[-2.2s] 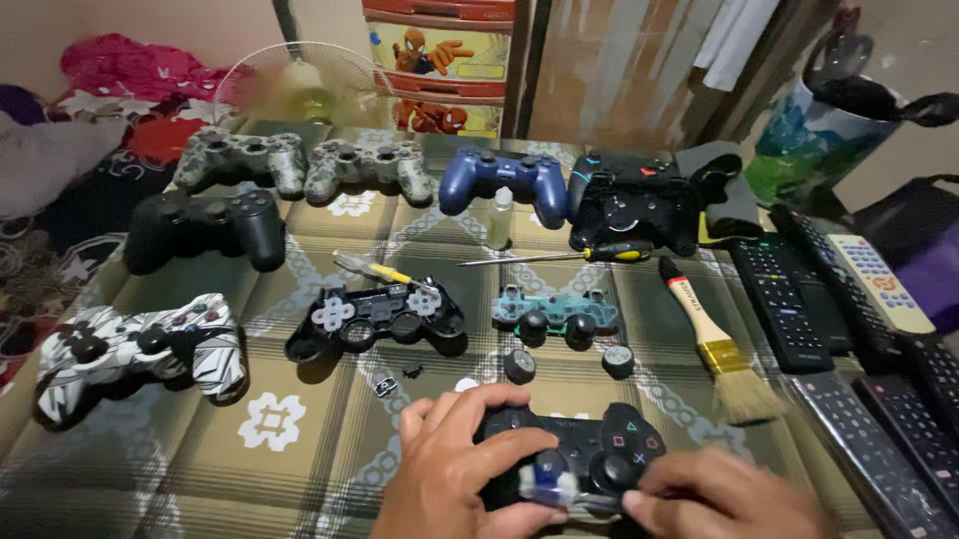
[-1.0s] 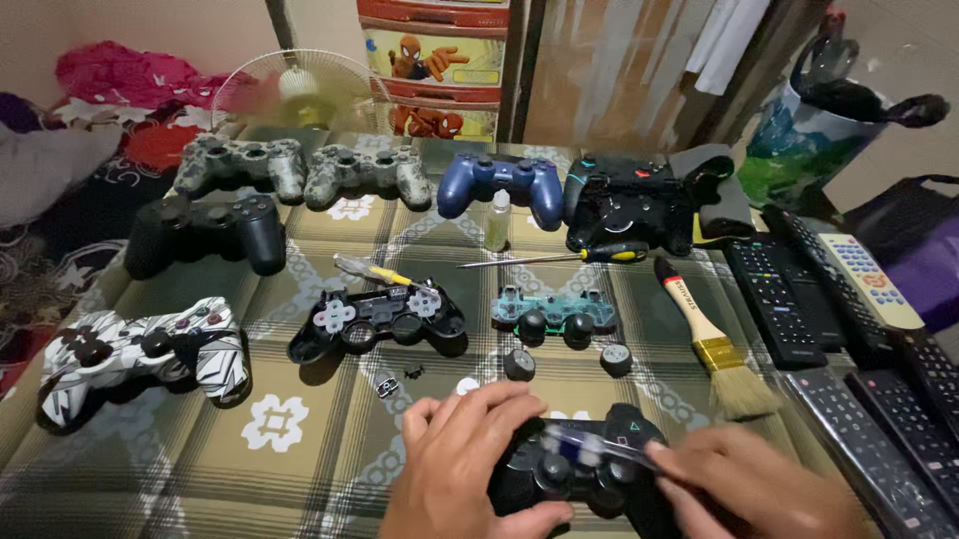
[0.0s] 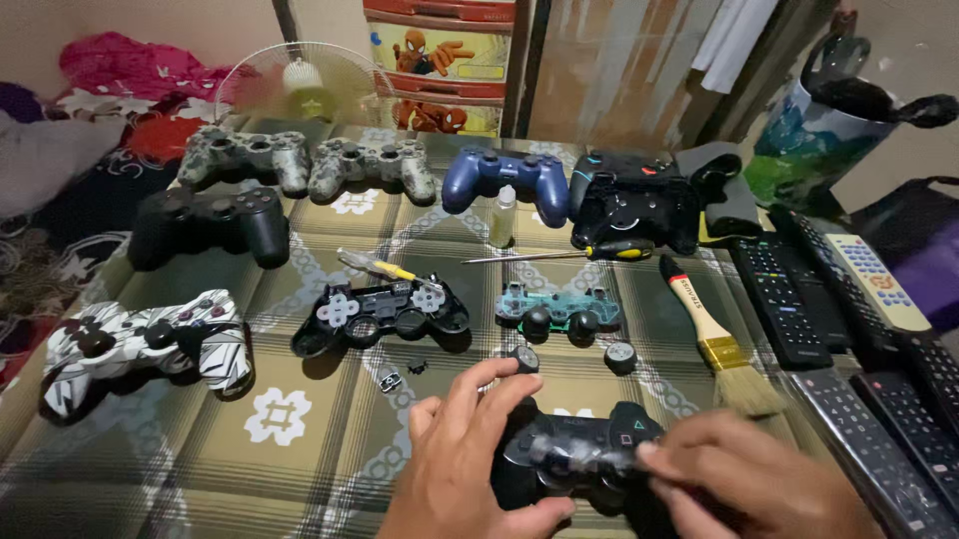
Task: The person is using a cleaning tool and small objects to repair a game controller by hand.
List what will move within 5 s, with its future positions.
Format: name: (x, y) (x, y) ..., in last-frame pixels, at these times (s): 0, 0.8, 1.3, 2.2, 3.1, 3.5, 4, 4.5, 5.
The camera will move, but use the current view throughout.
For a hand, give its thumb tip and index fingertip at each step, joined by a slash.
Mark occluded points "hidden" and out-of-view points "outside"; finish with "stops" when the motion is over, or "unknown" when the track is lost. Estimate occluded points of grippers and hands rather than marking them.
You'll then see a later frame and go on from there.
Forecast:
blue and clear toothbrush: (617, 457) (624, 459) (612, 479) (611, 472) (617, 479) (626, 468) (637, 490) (606, 494) (635, 496)
left hand: (560, 514)/(532, 380) (562, 498)/(548, 450) (570, 502)/(555, 457) (567, 501)/(549, 447) (571, 502)/(553, 449) (568, 501)/(548, 445) (567, 511)/(552, 446) stops
right hand: (667, 490)/(651, 458) (666, 494)/(644, 465) (654, 491)/(638, 464) (655, 486)/(641, 465) (658, 493)/(643, 464) (662, 496)/(651, 469) (677, 506)/(664, 482) (651, 520)/(657, 503) (681, 518)/(682, 497)

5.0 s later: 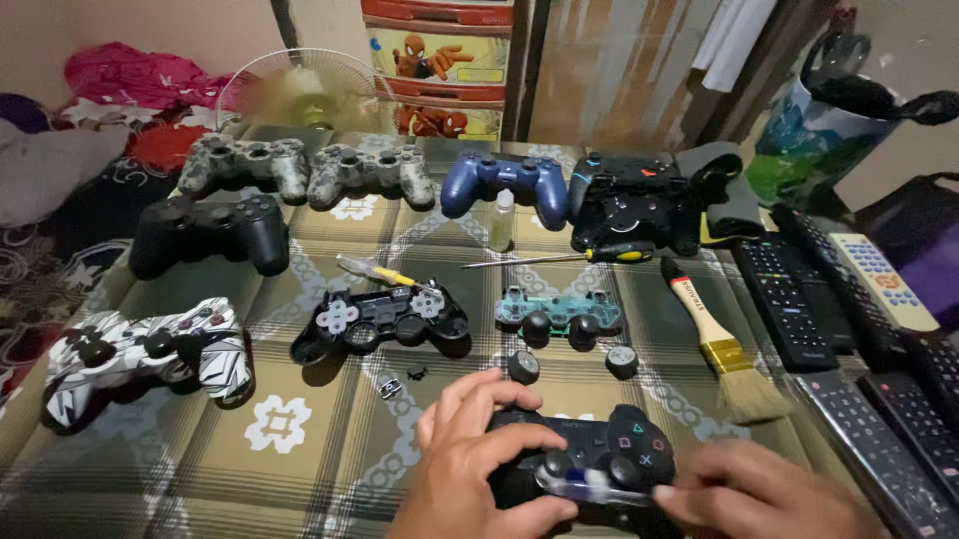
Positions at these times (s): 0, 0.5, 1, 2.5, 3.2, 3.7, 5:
blue and clear toothbrush: (632, 499) (644, 434) (609, 444) (657, 458) (568, 527) (575, 523) (601, 487)
left hand: (563, 517)/(552, 453) (568, 515)/(530, 397) (565, 509)/(521, 383) (566, 510)/(540, 433) (570, 508)/(549, 468) (565, 502)/(545, 466) (575, 495)/(526, 385)
right hand: (679, 520)/(680, 499) (686, 462)/(673, 430) (660, 472)/(649, 447) (702, 489)/(691, 443) outside/(592, 520) outside/(589, 519) (675, 538)/(640, 491)

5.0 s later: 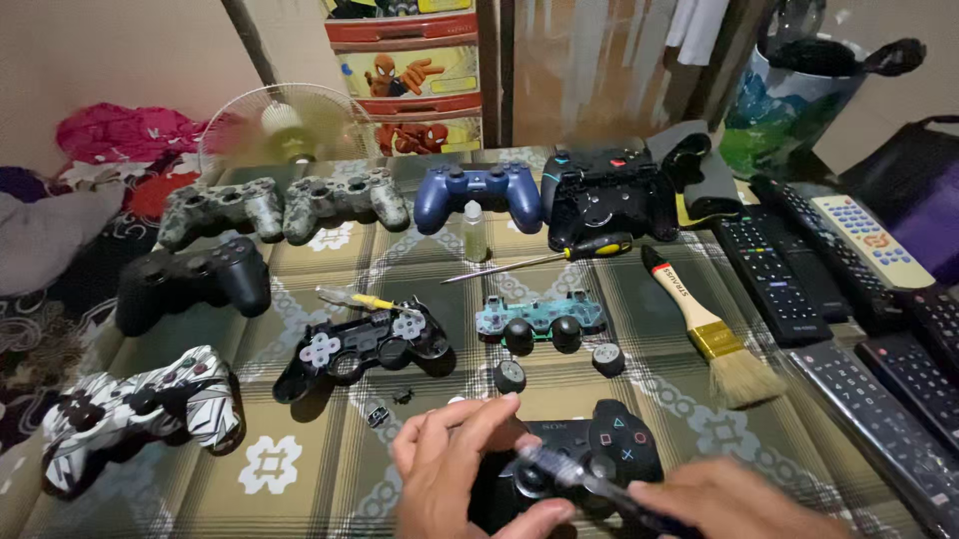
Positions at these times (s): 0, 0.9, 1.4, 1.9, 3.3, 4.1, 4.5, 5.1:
blue and clear toothbrush: (607, 491) (596, 513) hidden hidden (639, 346) (694, 421) (697, 429) (687, 426)
small dropper bottle of yellowish liquid: (475, 234) (475, 234) (475, 234) (475, 234) (560, 292) (647, 351) (651, 360) (641, 349)
black Sony controller with colored button symbols: (566, 457) (571, 451) (585, 448) (569, 449) (559, 459) stops
left hand: (564, 510)/(502, 401) (552, 514)/(509, 402) (521, 477)/(509, 408) (513, 451)/(504, 393) (562, 319)/(558, 264) (625, 380)/(662, 328) (620, 384)/(661, 337) (601, 375)/(646, 332)
right hand: (686, 537)/(646, 492) (650, 527)/(649, 513) unknown

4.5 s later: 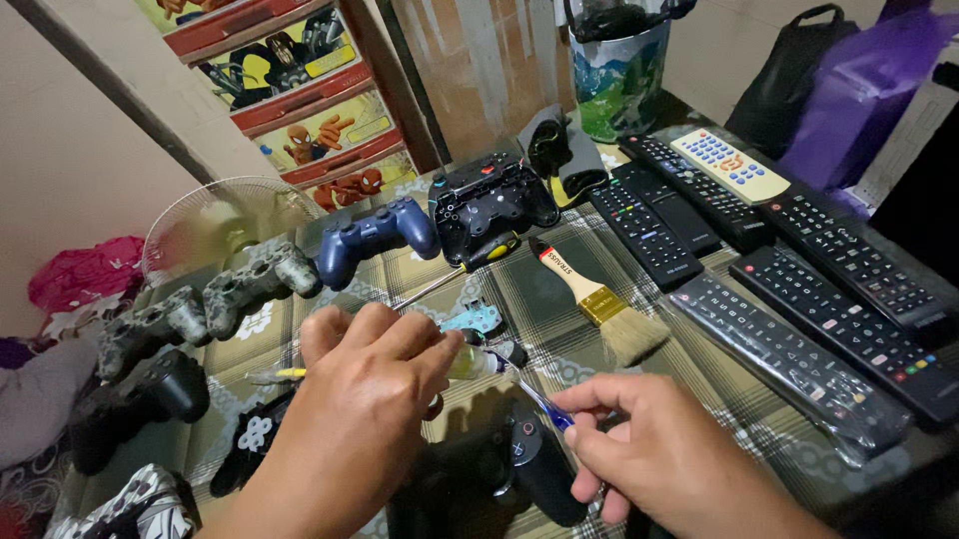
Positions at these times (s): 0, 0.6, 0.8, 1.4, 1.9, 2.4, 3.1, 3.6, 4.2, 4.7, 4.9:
blue and clear toothbrush: (548, 407) (541, 407) (541, 404) (578, 379) (581, 386) (581, 431) (604, 458) (610, 486) (507, 441) (512, 429) (451, 433)
small dropper bottle of yellowish liquid: (469, 362) (456, 356) (460, 359) (358, 264) (374, 270) stops
black Sony controller with colored button symbols: (482, 467) (482, 467) (482, 467) (482, 467) (482, 467) (482, 467) (496, 455) stops
left hand: (427, 396)/(455, 344) (409, 393)/(442, 342) (417, 389)/(449, 346) (366, 277)/(364, 261) (385, 283)/(360, 270) (347, 317)/(323, 280) (421, 532)/(397, 471) (422, 532)/(401, 477) (435, 528)/(380, 414) (435, 530)/(379, 413) (434, 533)/(372, 411)
right hand: (567, 437)/(548, 412) (566, 437)/(554, 415) (565, 435)/(552, 412) (603, 409)/(593, 384) (610, 416)/(601, 386) (632, 447)/(606, 414) (647, 448)/(645, 443) (648, 477)/(653, 472) (564, 456)/(534, 433) (549, 441)/(507, 412) (508, 439)/(477, 418)

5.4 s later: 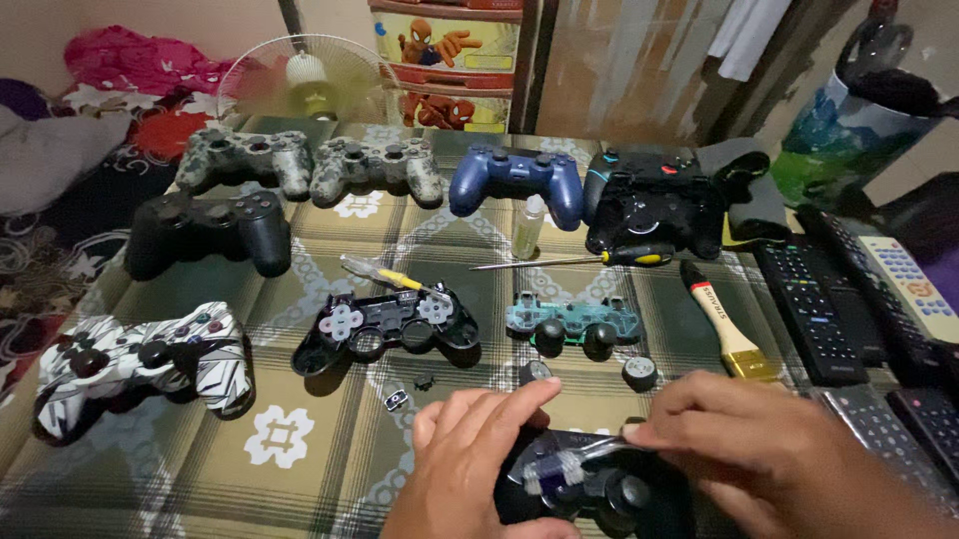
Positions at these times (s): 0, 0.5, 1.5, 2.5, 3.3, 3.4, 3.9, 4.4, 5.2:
blue and clear toothbrush: (611, 446) (678, 471) (727, 527) (705, 458) (719, 466) (703, 478) (703, 495) (732, 489) (673, 493)
black Sony controller with colored button symbols: (590, 473) (589, 468) (613, 476) (605, 470) (616, 473) (614, 469) (617, 472) (626, 476) (607, 469)
left hand: outside/(544, 383) outside/(543, 382) outside/(653, 423) outside/(643, 398) outside/(648, 389) outside/(651, 385) outside/(665, 393) (665, 538)/(669, 399) (653, 533)/(646, 380)
right hand: (683, 469)/(643, 429) (744, 505)/(705, 461) outside/(746, 526) (772, 517)/(738, 454) (795, 519)/(749, 464) (778, 525)/(740, 470) (775, 533)/(738, 482) (773, 521)/(760, 473) outside/(735, 516)

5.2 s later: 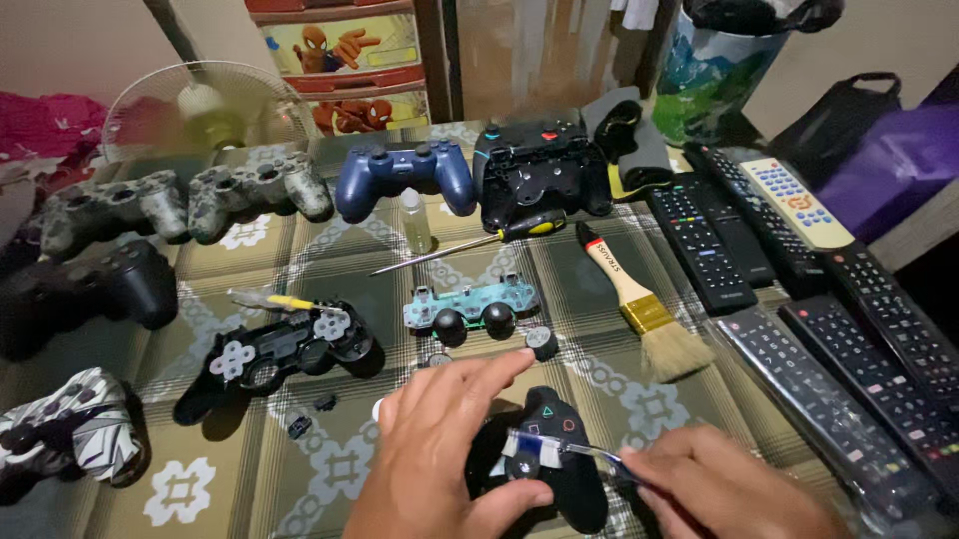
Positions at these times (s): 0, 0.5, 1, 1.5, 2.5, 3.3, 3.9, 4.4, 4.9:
blue and clear toothbrush: (596, 454) (652, 505) (647, 493) (648, 472) (651, 472) (650, 476) (633, 501) (652, 492) (653, 492)
black Sony controller with colored button symbols: (517, 446) (484, 464) (488, 459) (514, 450) (522, 452) stops
left hand: (547, 503)/(518, 354) (470, 395)/(517, 355) (469, 401)/(525, 372) (525, 513)/(557, 369) (534, 524)/(559, 379) (529, 530)/(565, 388) (532, 520)/(568, 388) (527, 530)/(561, 385) (519, 531)/(562, 390)
right hand: (670, 511)/(653, 465) (695, 477)/(723, 507) (681, 467)/(706, 493) (687, 433)/(718, 475) (685, 445)/(708, 480) (682, 444)/(719, 488) (679, 477)/(699, 490) (681, 485)/(699, 483) (685, 492)/(701, 479)

